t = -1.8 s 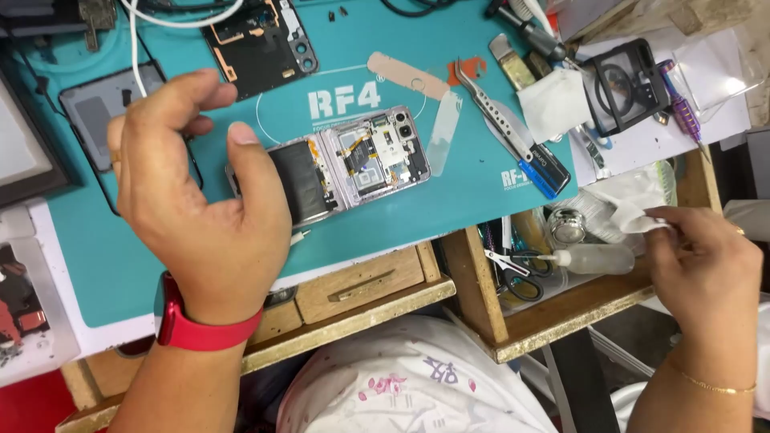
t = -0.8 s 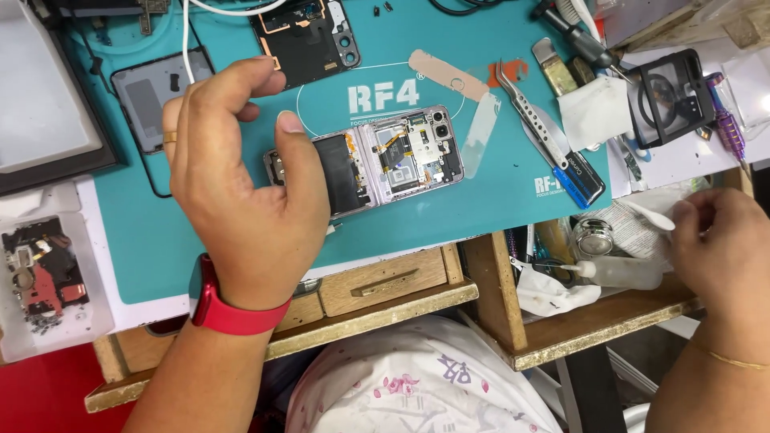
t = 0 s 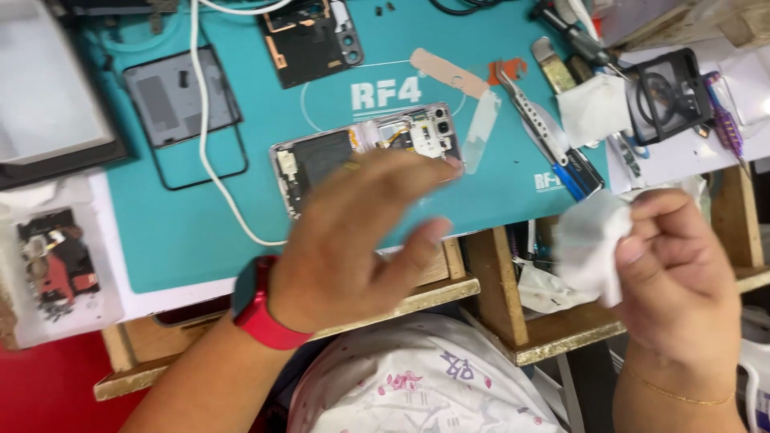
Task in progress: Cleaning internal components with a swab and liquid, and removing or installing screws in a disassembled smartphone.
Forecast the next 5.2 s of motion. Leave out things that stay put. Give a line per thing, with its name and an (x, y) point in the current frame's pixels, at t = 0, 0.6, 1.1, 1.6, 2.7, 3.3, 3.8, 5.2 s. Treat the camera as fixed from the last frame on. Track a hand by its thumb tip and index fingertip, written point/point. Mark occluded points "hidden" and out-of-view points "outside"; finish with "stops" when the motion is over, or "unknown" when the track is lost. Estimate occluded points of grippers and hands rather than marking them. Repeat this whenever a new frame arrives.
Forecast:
white cleaning cloth: (593, 244) (487, 279) (499, 307) (550, 291) (592, 255) (580, 244) (652, 293) (484, 286)
clear squeeze bottle with needle tip: (626, 272) (626, 272) (626, 272) (626, 272) hidden hidden (563, 301) (418, 297)
left hand: (443, 230)/(455, 176) (473, 279)/(499, 259) (484, 266)/(481, 274) (535, 321)/(532, 316) (488, 329)/(520, 308) (480, 331)/(510, 310) (549, 341)/(546, 282) (415, 318)/(378, 306)
right hand: (623, 252)/(632, 218) (550, 305)/(479, 245) (526, 362)/(523, 352) (539, 326)/(539, 280) (617, 274)/(593, 266) (602, 256)/(591, 271) (625, 298)/(629, 292) (491, 283)/(474, 284)

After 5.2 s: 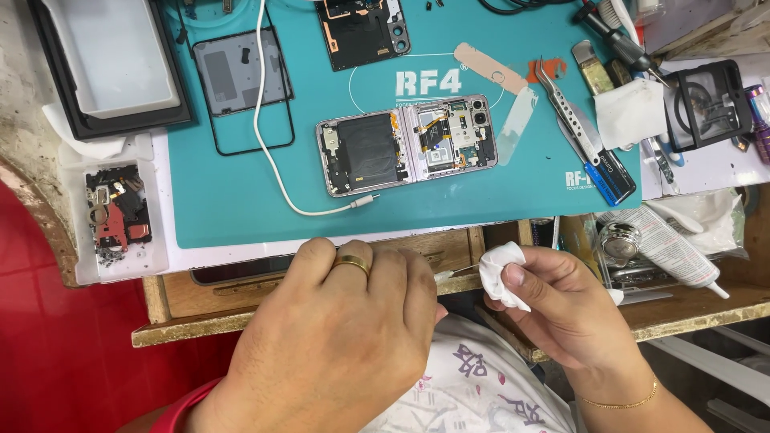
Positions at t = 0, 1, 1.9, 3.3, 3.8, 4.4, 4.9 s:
white cleaning cloth: (502, 274) (559, 196) (492, 106) (512, 98) (635, 41) (645, 41) (564, 37)
clear squeeze bottle with needle tip: (436, 281) (203, 200) (191, 184) (195, 184) (192, 185) (193, 187) (190, 198)
left hand: (436, 284)/(402, 271) (233, 209)/(173, 148) (241, 187)/(110, 145) (238, 187)/(116, 145) (237, 186)/(117, 144) (237, 186)/(115, 146) (241, 200)/(138, 173)
right hand: (509, 272)/(492, 271) (567, 205)/(552, 179) (513, 97)/(475, 98) (532, 91)/(498, 87) (652, 55)/(616, 36) (661, 49)/(633, 39) (613, 62)/(618, 20)

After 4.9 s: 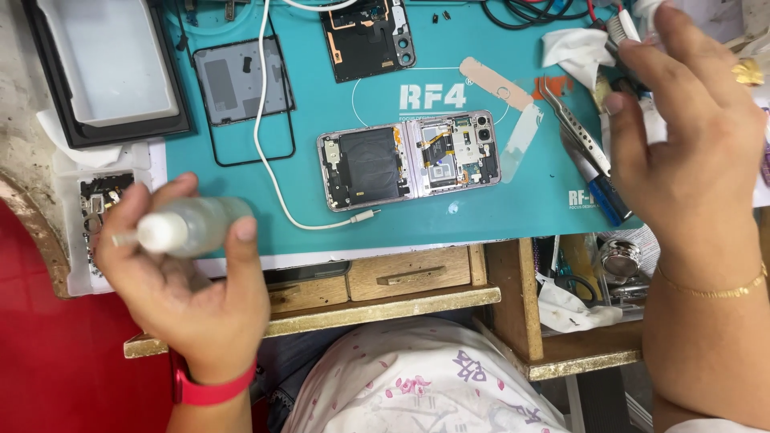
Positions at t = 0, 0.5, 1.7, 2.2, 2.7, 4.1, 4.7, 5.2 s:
clear squeeze bottle with needle tip: (192, 226) (572, 300) (758, 185) stops
B-7000 glue tube: hidden (693, 269) (673, 268) (680, 288) (688, 315) (450, 302) (404, 284) (527, 385)
left hand: (244, 221)/(140, 195) (546, 367)/(521, 272) (371, 308)/(368, 300) (384, 323)/(373, 299) (369, 311)/(360, 292) (424, 352)/(413, 286) (383, 326)/(377, 267) (489, 427)/(487, 354)
right hand: (624, 88)/(630, 47) (539, 321)/(563, 261) (660, 287)/(698, 260) unknown

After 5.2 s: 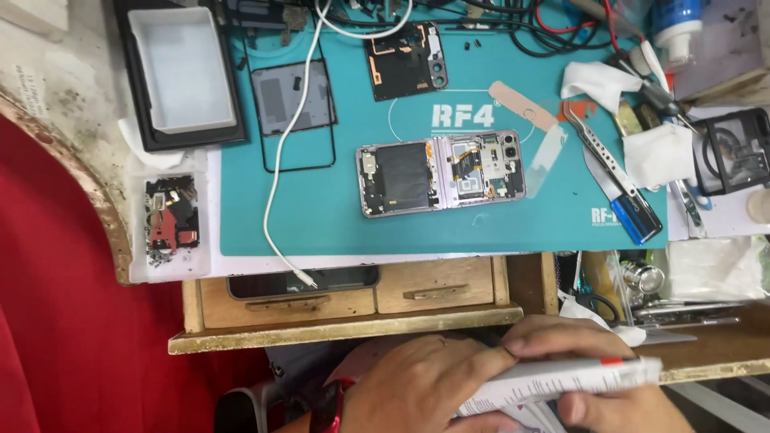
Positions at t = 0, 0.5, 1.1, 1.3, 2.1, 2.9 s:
B-7000 glue tube: (553, 382) (571, 322) (535, 273) (528, 274) (621, 226) (723, 292)
white charging cable: (280, 144) (280, 144) (280, 144) (280, 144) (273, 112) (256, 130)
left hand: (513, 426)/(511, 357) (449, 338)/(435, 329) (433, 326)/(410, 315) (424, 316)/(411, 312) (315, 156)/(320, 173) (348, 122)/(359, 103)
right hand: (563, 403)/(517, 351) (590, 325)/(553, 303) (554, 275)/(517, 251) (551, 277)/(505, 251) (654, 199)/(592, 212) (643, 294)/(620, 254)

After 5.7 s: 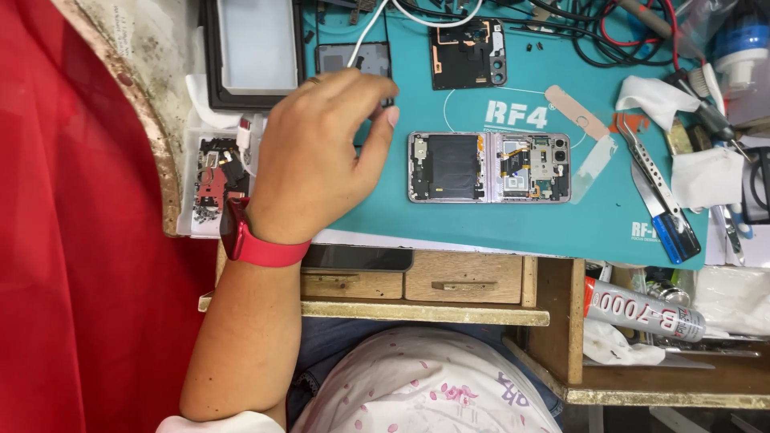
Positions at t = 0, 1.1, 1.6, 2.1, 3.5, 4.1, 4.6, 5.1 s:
gray electric rotary tool with thin metal shaft: hidden (637, 186) (542, 305) (519, 288) (522, 276) (546, 300) (557, 323) (553, 327)
white charging cable: (359, 51) (340, 97) stops
left hand: (387, 108)/(389, 100) (499, 275)/(509, 247) (457, 282)/(418, 286) (379, 90)/(382, 83) (394, 95)/(398, 76) (393, 97)/(398, 77) (405, 164)/(404, 154) (394, 174)/(410, 149)
right hand: (727, 401)/(666, 365) (649, 204)/(686, 137) (565, 351)/(525, 273) (492, 268)/(477, 279) (533, 241)/(485, 234) (521, 244)/(483, 241) (513, 271)/(484, 278) (506, 276)/(479, 283)

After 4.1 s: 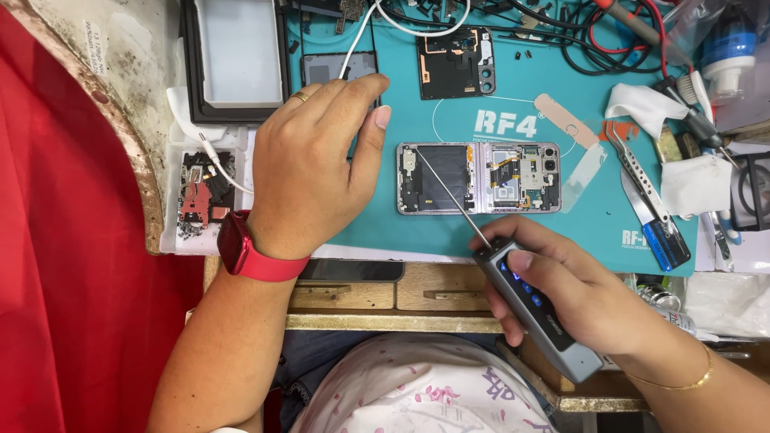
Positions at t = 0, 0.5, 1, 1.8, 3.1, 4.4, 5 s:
gray electric rotary tool with thin metal shaft: (538, 310) (550, 333) (546, 336) (530, 343) (504, 347) (501, 336) (501, 331)
left hand: (378, 108)/(383, 87) (393, 174)/(392, 164) (382, 184)/(398, 159) (371, 171)/(392, 161) (369, 168)/(396, 157) stops
right hand: (512, 254)/(475, 250) (505, 281)/(476, 287) (498, 285)/(471, 292) (492, 286)/(461, 297) (479, 288)/(447, 294) (476, 276)/(442, 283) (475, 267)/(438, 272)

